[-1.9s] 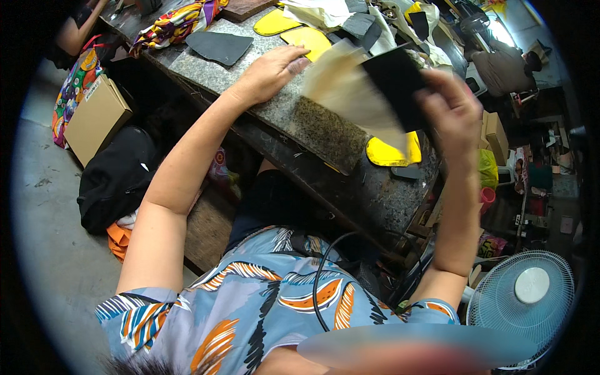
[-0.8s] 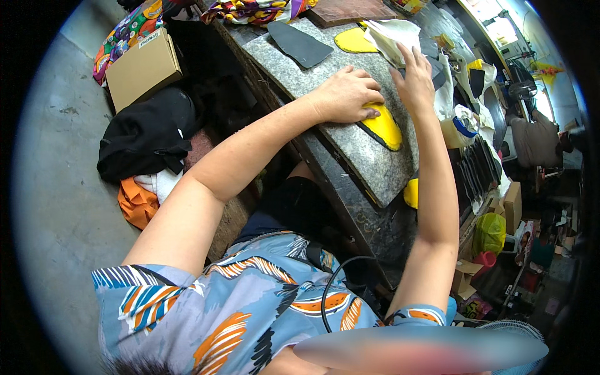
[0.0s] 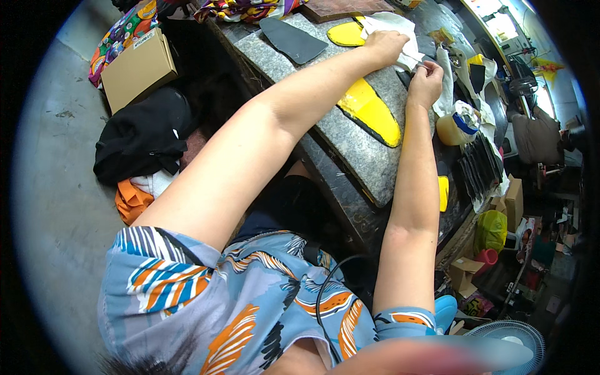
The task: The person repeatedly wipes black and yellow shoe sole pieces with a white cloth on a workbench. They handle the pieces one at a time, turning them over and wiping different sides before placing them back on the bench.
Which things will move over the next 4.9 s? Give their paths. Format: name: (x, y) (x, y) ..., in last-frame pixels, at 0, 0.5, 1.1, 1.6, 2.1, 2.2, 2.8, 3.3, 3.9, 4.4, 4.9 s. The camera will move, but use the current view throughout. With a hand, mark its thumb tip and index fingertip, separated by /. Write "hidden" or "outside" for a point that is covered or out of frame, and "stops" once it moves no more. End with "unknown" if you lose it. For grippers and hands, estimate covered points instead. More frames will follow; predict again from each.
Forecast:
black and yellow sole piece: (369, 111) (369, 111) (369, 111) (369, 111) (369, 111) (369, 111) (369, 111) (380, 117) (391, 167) (441, 163) (374, 117)
white cloth with black strip: (396, 36) (392, 32) (367, 39) (328, 52) (396, 138) (394, 141) (372, 170) (399, 200) (376, 108) (384, 111) (360, 82)
left hand: (405, 49)/(409, 38) (400, 49)/(400, 48) outside (343, 110)/(348, 93) (345, 158)/(342, 150) (348, 157)/(343, 149) (345, 190)/(372, 150) (364, 199)/(405, 176) (358, 87)/(374, 45) (359, 125)/(369, 109) (335, 132)/(361, 85)
right hand: (423, 65)/(425, 62) (411, 64)/(407, 61) (406, 64)/(413, 55) (419, 54)/(416, 44) (442, 84)/(409, 83) (421, 108)/(413, 90) (439, 125)/(417, 112) (377, 153)/(381, 123) (418, 215)/(403, 196) (482, 135)/(484, 122) (404, 86)/(403, 67)

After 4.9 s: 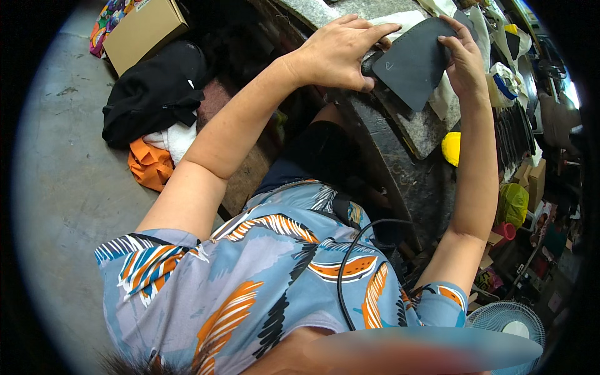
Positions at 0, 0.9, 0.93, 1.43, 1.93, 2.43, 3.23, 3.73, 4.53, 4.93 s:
black and yellow sole piece: (413, 64) (409, 67) (408, 67) (411, 67) (411, 69) (417, 59) (457, 84) (560, 132) hidden hidden
white cloth with black strip: (398, 24) (404, 24) (405, 24) (404, 26) (409, 26) (444, 68) (406, 55) (557, 117) hidden hidden
left hand: (370, 76)/(399, 28) (379, 57)/(392, 36) (379, 59)/(392, 34) (385, 76)/(397, 21) (383, 81)/(400, 29) (380, 71)/(405, 39) (422, 29)/(424, 13) (422, 39)/(419, 25) (423, 30)/(434, 9) (401, 33)/(423, 35)
right hand: (442, 37)/(441, 18) (435, 43)/(434, 24) (435, 44)/(435, 24) (437, 45)/(440, 24) (428, 53)/(437, 29) (368, 105)/(399, 57) (457, 98)/(455, 81) (549, 136)/(551, 127) (443, 33)/(445, 27) (458, 38)/(465, 29)

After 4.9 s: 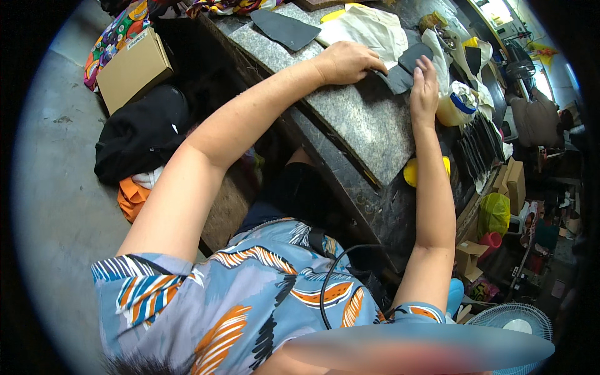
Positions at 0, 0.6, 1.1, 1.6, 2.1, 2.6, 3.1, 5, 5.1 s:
white cloth with black strip: (364, 39) (364, 80) (356, 76) (355, 89) stops
black and yellow sole piece: (332, 16) (332, 16) (332, 16) (355, 7) outside (379, 41) (426, 97) (418, 103) (411, 111)
stained cream cloth with black strip: (386, 26) (386, 26) (386, 26) (386, 26) (386, 26) (386, 26) (386, 26) (383, 8) (375, 11)
black and yellow sole piece: (416, 56) (416, 56) (416, 56) (416, 56) (416, 56) (416, 56) (416, 56) (358, 62) (347, 62)
left hand: (363, 71)/(383, 70) (335, 93)/(358, 95) (323, 95)/(347, 79) (344, 23)/(339, 8) outside (370, 22)/(375, 18) (359, 103)/(369, 86) outside outside
right hand: (417, 66)/(424, 56) (376, 81)/(380, 66) (379, 82)/(390, 65) (384, 70)/(398, 47) (390, 69)/(405, 61) (385, 77)/(409, 45) (445, 94)/(438, 87) (417, 63)/(410, 53) (400, 70)/(389, 61)

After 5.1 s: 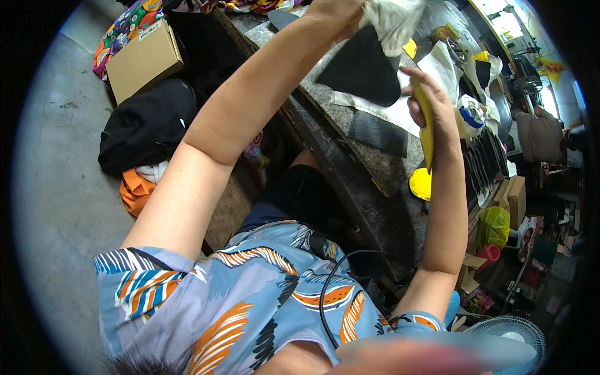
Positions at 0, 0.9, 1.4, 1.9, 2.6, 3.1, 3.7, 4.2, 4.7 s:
white cloth with black strip: (384, 114) (432, 77) (415, 66) stops
black and yellow sole piece: (424, 122) (412, 84) stops
stained cream cloth with black strip: (394, 21) (389, 44) (370, 37) (377, 81) (421, 173) (386, 129) (381, 111) (367, 76) (345, 67)
black and yellow sole piece: (362, 69) (354, 93) (364, 94) (471, 173) (502, 215) (442, 178) (407, 167) (423, 145) (423, 145)
left hand: outside (365, 8)/(372, 5) (341, 11)/(342, 12) (428, 37)/(443, 24) (445, 117)/(463, 96) (369, 101)/(366, 78) (358, 89)/(365, 72) (380, 111)/(375, 85) (477, 120)/(475, 91)
right hand: (412, 80)/(401, 71) (445, 55)/(444, 48) (396, 125)/(406, 115) (508, 162)/(511, 154) (525, 173)/(527, 148) (449, 143)/(447, 131) (421, 135)/(419, 125) (445, 126)/(457, 108) (470, 138)/(484, 122)

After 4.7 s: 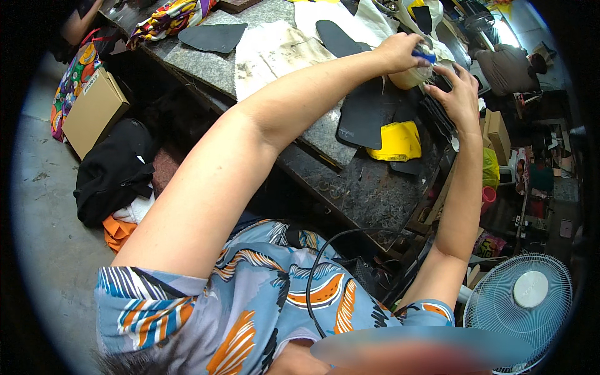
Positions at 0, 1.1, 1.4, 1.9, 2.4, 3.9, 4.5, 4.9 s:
stained cream cloth with black strip: (279, 56) (291, 57) (296, 56) (295, 59) (314, 87) (311, 68) (285, 54) (286, 54)
black and yellow sole piece: (362, 114) (362, 114) (362, 114) (362, 114) (366, 113) (348, 68) (298, 79) (296, 84)
left hand: (429, 67)/(420, 39) (318, 76)/(329, 64) (324, 76)/(333, 63) (319, 60)/(330, 51) (326, 118)/(344, 102) (279, 98)/(291, 54) (271, 109)/(286, 46) (270, 110)/(285, 47)
right hand: (428, 87)/(438, 67) (339, 109)/(331, 87) (339, 117)/(333, 99) (329, 125)/(334, 111) (379, 116)/(397, 78) (370, 60)/(368, 54) (330, 63)/(331, 60) (327, 66)/(327, 60)

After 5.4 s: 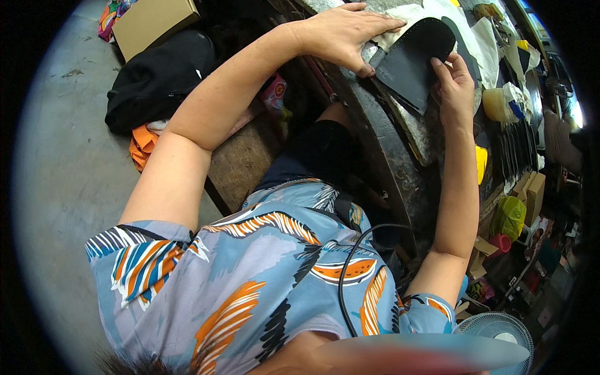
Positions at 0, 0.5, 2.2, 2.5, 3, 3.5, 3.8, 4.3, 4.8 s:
stained cream cloth with black strip: (401, 22) (406, 18) (438, 53) (438, 53) (438, 53) (423, 60) (420, 114) (528, 129) hidden
black and yellow sole piece: (415, 64) (419, 62) (413, 64) (434, 66) (434, 66) (439, 85) (488, 138) (529, 141) hidden
left hand: (363, 70)/(400, 19) (391, 70)/(406, 16) (423, 50)/(430, 27) (405, 71)/(416, 54) (378, 105)/(402, 91) (391, 103)/(409, 95) (445, 93)/(450, 79) (436, 82)/(450, 52) (419, 87)/(430, 54)
right hand: (433, 57)/(434, 52) (433, 58)/(434, 52) (385, 134)/(395, 86) (390, 125)/(402, 83) (404, 122)/(417, 91) (391, 131)/(413, 89) (466, 148)/(476, 128) (536, 138)/(543, 136) (455, 78)/(472, 58)

